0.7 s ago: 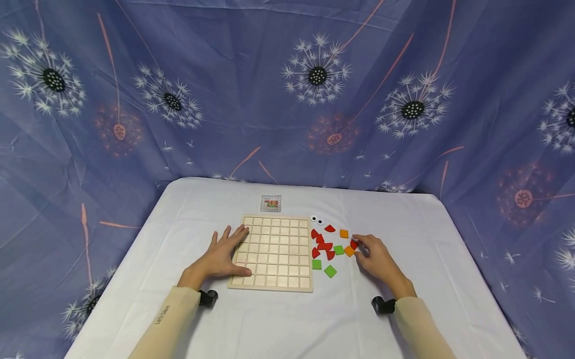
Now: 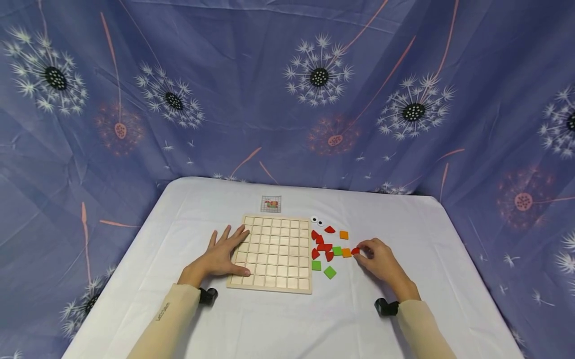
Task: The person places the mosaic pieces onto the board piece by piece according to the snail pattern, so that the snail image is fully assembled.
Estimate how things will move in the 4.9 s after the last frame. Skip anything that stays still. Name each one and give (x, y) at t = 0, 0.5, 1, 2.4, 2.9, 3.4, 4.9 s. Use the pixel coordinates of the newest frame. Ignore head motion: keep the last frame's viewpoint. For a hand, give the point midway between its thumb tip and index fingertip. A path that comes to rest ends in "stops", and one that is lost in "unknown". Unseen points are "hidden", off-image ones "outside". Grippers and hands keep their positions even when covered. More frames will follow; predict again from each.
red quarter-circle tile: (355, 251) (356, 252) (357, 254) (309, 238) (295, 239) stops
right hand: (358, 254) (357, 255) (359, 257) (309, 242) (295, 244) (292, 244) (334, 231)

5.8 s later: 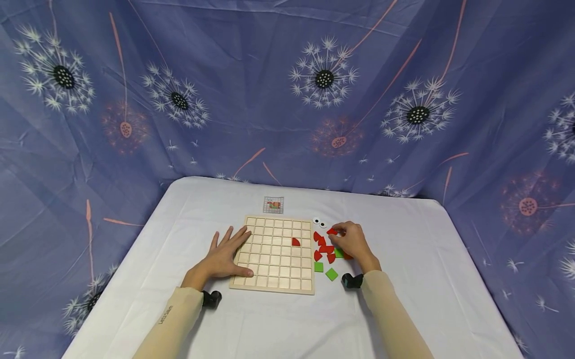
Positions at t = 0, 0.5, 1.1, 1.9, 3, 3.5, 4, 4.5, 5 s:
red quarter-circle tile: (332, 231) (332, 232) (332, 232) (317, 239) (296, 250) stops
right hand: (332, 234) (332, 235) (331, 235) (315, 241) (294, 253) (295, 252) (315, 249) (348, 251) (353, 251)

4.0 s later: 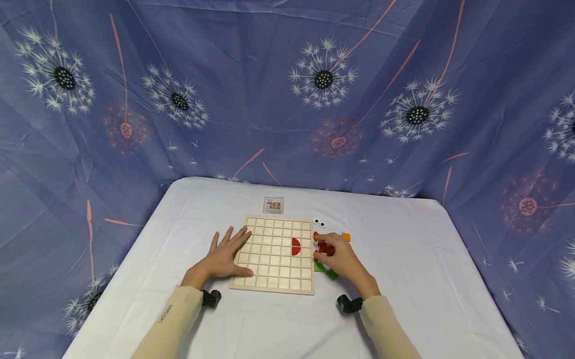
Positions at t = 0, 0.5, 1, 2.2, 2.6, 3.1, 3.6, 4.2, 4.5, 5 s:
orange square tile: (348, 254) (348, 254) (348, 254) (345, 250) (324, 244) (301, 242) (288, 241) stops
right hand: (315, 249) (348, 251) (353, 251) (345, 254) (324, 248) (300, 244) (286, 244) (284, 244) (286, 242) (309, 235)

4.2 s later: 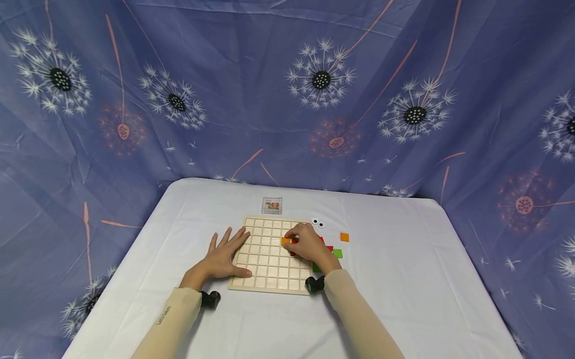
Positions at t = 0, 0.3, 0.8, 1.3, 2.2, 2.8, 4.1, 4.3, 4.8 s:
orange square tile: (344, 237) (344, 237) (344, 237) (344, 237) (344, 237) (345, 238) (320, 238) (314, 239) (301, 242)
right hand: (283, 244) (285, 242) (308, 236) (345, 235) (349, 235) (346, 241) (320, 241) (314, 242) (301, 246)

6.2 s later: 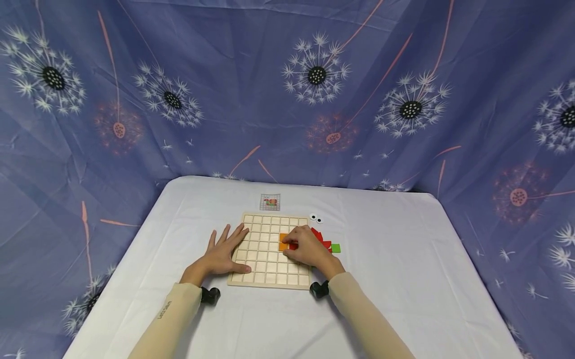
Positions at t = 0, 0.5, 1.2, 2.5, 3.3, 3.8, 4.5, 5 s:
red quarter-circle tile: (319, 237) (319, 237) (319, 237) (319, 237) (322, 237) (322, 236) (303, 231) (282, 234)
right hand: (282, 250) (291, 245) (319, 240) (321, 239) (324, 240) (323, 239) (303, 233) (281, 236)

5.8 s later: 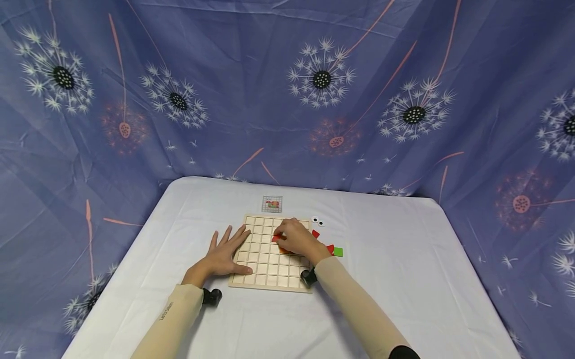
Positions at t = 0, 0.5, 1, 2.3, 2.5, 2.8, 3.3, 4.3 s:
red quarter-circle tile: (315, 234) (315, 234) hidden (315, 235) (315, 235) (317, 233) (306, 234) (276, 244)
right hand: (275, 240) (274, 242) (285, 235) (314, 238) (314, 238) (316, 237) (303, 238) (274, 247)

